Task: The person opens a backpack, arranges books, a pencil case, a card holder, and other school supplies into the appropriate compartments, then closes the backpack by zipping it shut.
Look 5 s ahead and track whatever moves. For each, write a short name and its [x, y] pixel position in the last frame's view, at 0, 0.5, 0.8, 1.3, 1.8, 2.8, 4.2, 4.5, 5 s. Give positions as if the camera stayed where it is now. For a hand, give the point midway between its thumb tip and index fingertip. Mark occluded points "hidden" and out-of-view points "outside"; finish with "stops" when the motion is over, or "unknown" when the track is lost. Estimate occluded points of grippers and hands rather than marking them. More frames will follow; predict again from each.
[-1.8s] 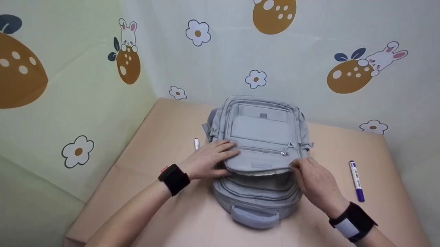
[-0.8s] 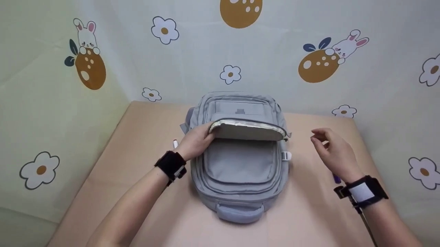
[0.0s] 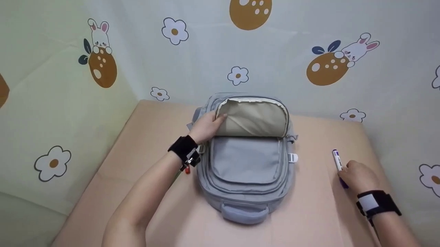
white marker with purple cap: [340, 168] [339, 164] [333, 147] [295, 143] [267, 155] hidden [270, 143] stops
right hand: [341, 176] [339, 173] [332, 155] [297, 151] [272, 163] [269, 142] [273, 130] [273, 128] [273, 127]

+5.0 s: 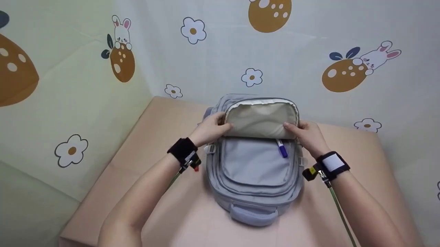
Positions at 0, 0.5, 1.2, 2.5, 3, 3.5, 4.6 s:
white marker with red cap: [196, 167] [196, 167] [189, 154] [260, 142] [260, 143] [259, 147] [264, 146]
left hand: [229, 123] [189, 141] [187, 155] [255, 149] [257, 156] [248, 165] [241, 122]

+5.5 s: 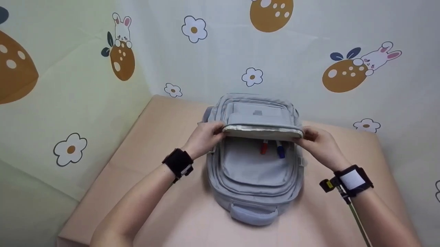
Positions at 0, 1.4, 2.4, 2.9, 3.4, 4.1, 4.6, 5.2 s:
left hand: [224, 135] [222, 161] [214, 143] [215, 145] [214, 142] [213, 155] stops
right hand: [290, 138] [289, 173] [268, 176] [230, 162] unknown

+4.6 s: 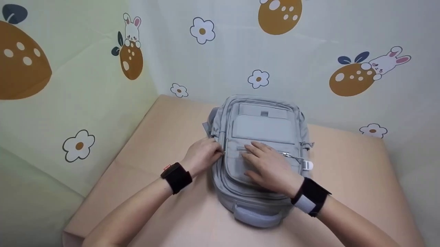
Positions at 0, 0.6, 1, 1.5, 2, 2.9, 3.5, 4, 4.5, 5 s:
left hand: [219, 156] [216, 157] [216, 163] [218, 171] [217, 171] [224, 183] [224, 183] [224, 183] [237, 188] [240, 190]
right hand: [240, 166] [251, 180] unknown

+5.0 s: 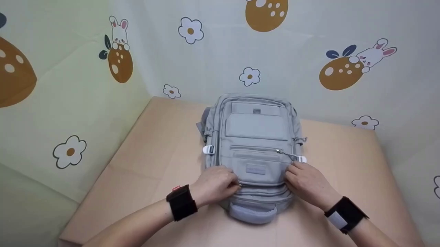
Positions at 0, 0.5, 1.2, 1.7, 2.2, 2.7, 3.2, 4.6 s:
left hand: [235, 188] [224, 174] [224, 177] [224, 175] [223, 176] [223, 175] [227, 176] [252, 183]
right hand: [284, 181] [285, 181] [251, 190] [238, 189] [241, 186] [267, 188] [270, 190] [293, 183]

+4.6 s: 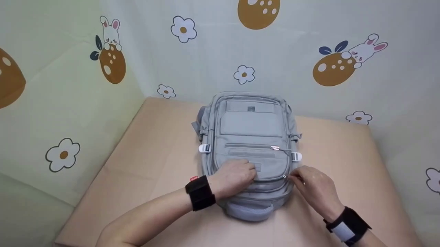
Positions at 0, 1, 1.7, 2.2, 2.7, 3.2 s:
left hand: [248, 181] [271, 178] [273, 175] [270, 176] [282, 167] [280, 168]
right hand: [289, 179] [287, 178] [289, 172] [291, 159] [291, 159] [291, 155]

